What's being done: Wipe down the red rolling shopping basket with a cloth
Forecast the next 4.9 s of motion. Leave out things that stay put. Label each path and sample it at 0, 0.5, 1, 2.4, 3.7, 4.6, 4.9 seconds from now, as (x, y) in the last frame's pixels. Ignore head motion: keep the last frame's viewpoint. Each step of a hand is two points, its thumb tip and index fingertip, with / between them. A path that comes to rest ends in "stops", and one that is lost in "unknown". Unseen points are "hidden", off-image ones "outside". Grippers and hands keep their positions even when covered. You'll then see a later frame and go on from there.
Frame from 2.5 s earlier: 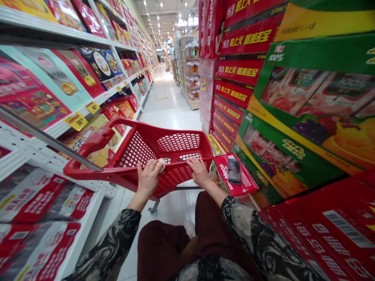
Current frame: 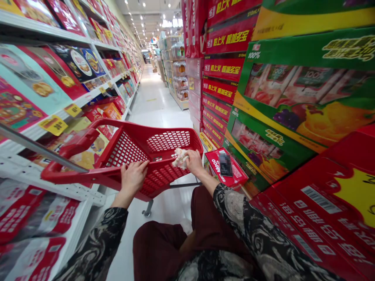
red wheeled shopping basket: (146, 158) (150, 157) (155, 158) (157, 158) (154, 178) (153, 177) (157, 178)
crumpled whitish cloth: (180, 158) (171, 163) (185, 160) (169, 161) (78, 202) outside (21, 201)
left hand: (147, 167)/(150, 162) (150, 171)/(153, 161) (154, 173)/(155, 162) (97, 184)/(85, 172) (81, 207)/(79, 192) (82, 210)/(54, 191) (83, 210)/(47, 193)
right hand: (188, 158)/(184, 157) (175, 164)/(171, 157) (188, 162)/(184, 154) (176, 158)/(168, 154) (80, 201)/(61, 196) outside (42, 193)/outside

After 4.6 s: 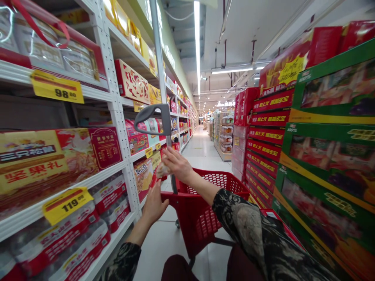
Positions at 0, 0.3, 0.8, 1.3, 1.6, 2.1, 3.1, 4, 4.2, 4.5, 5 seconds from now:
red wheeled shopping basket: (202, 199) (205, 201) (201, 196) (202, 195) (207, 196) (202, 195) (205, 193) (206, 195) (205, 193) (204, 191) (201, 195)
crumpled whitish cloth: (163, 169) (165, 174) (170, 184) (166, 193) (166, 166) (176, 201) (178, 211) (175, 209) (177, 207) (180, 202) (200, 198)
left hand: (165, 197)/(163, 179) (167, 197)/(161, 178) (165, 192)/(167, 187) (167, 189)/(165, 182) (167, 198)/(165, 183) (164, 195)/(165, 184) (168, 234)/(169, 211) (172, 231)/(171, 209) (173, 239)/(173, 216) (177, 229)/(177, 206) (175, 193)/(172, 185)
right hand: (165, 166)/(160, 160) (170, 174)/(163, 168) (174, 190)/(171, 177) (170, 193)/(165, 181) (171, 169)/(163, 164) (178, 208)/(172, 205) (180, 215)/(174, 213) (178, 212)/(171, 208) (181, 227)/(176, 223) (183, 206)/(177, 201) (206, 199)/(201, 189)

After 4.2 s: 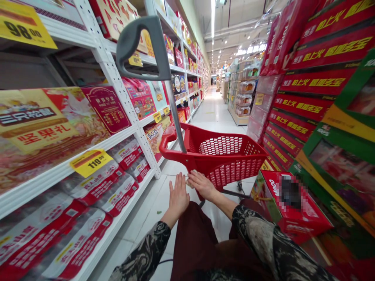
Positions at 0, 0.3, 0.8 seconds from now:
crumpled whitish cloth: (188, 168) (190, 165) (211, 161)
left hand: (185, 194)/(185, 176) (189, 186)/(188, 168) (184, 156)/(181, 148)
right hand: (193, 185)/(187, 182) (194, 169)/(187, 164) (218, 162)/(213, 153)

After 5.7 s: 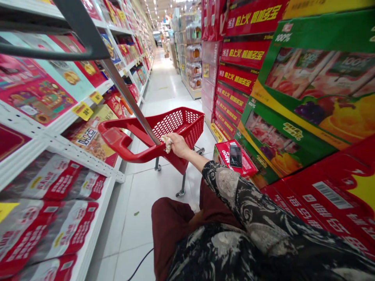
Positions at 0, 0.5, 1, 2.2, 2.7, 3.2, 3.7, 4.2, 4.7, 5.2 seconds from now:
red wheeled shopping basket: (170, 134) (175, 134) (170, 135) (171, 127) (172, 124) (172, 126) (175, 125) (180, 126) (175, 128) (169, 126)
crumpled whitish cloth: (167, 143) (160, 144) (181, 156) (179, 123) (167, 129) (173, 129) (185, 125) (202, 113) (195, 114) (175, 118)
right hand: (172, 142)/(165, 137) (167, 145)/(159, 137) (187, 159)/(177, 154) (184, 121)/(178, 119) (169, 133)/(167, 127) (175, 131)/(173, 125) (188, 128)/(185, 124) (206, 115)/(203, 110) (199, 119)/(194, 109) (183, 127)/(174, 118)

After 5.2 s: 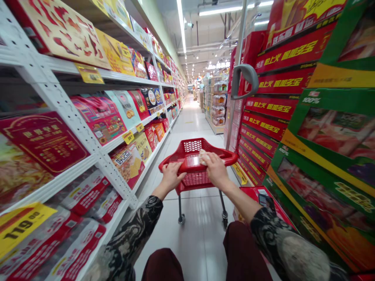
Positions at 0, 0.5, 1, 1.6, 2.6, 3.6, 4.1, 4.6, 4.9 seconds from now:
red wheeled shopping basket: (196, 164) (194, 168) (198, 168) (201, 167) (205, 166) (205, 165) (202, 167) stops
crumpled whitish cloth: (203, 157) (189, 160) (195, 153) (174, 157) (205, 158) (198, 159) (206, 159) (207, 160) (177, 160)
left hand: (185, 173)/(183, 164) (187, 176)/(185, 166) (194, 164)/(191, 151) (177, 162)/(174, 151) (204, 165)/(206, 155) (195, 168)/(196, 157) (206, 168)/(207, 159) (207, 168)/(208, 161) (176, 162)/(176, 160)
right hand: (209, 166)/(202, 157) (194, 166)/(190, 159) (201, 153)/(200, 151) (209, 160)/(208, 152) (215, 169)/(212, 160) (223, 166)/(221, 156) (218, 168)/(215, 158) (215, 166)/(213, 158) (214, 166)/(212, 159)

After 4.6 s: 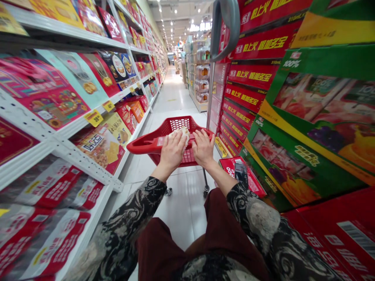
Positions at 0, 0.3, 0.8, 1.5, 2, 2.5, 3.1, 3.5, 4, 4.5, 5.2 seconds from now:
red wheeled shopping basket: (178, 143) (179, 142) (177, 143) (176, 142) (174, 142) (175, 142) (174, 142) (171, 144) (171, 146) (172, 145) (174, 151)
crumpled whitish cloth: (184, 136) (152, 139) (162, 139) (180, 139) (174, 141) (172, 142) (191, 141) (189, 140) (183, 139) (186, 143) (189, 144)
left hand: (184, 144)/(186, 136) (151, 141)/(152, 139) (163, 146)/(164, 140) (179, 151)/(183, 144) (171, 148)/(174, 141) (169, 152)/(172, 144) (187, 152)/(191, 146) (186, 150)/(190, 142) (181, 148)/(185, 141) (181, 148)/(185, 143) (186, 152)/(189, 144)
right hand: (194, 142)/(192, 133) (192, 141)/(190, 135) (186, 139)/(185, 131) (186, 141)/(183, 133) (185, 140)/(183, 134) (193, 140)/(192, 132) (200, 139)/(197, 131) (200, 142)/(196, 133) (201, 142)/(199, 134) (200, 145)/(197, 138) (204, 146)/(202, 145)

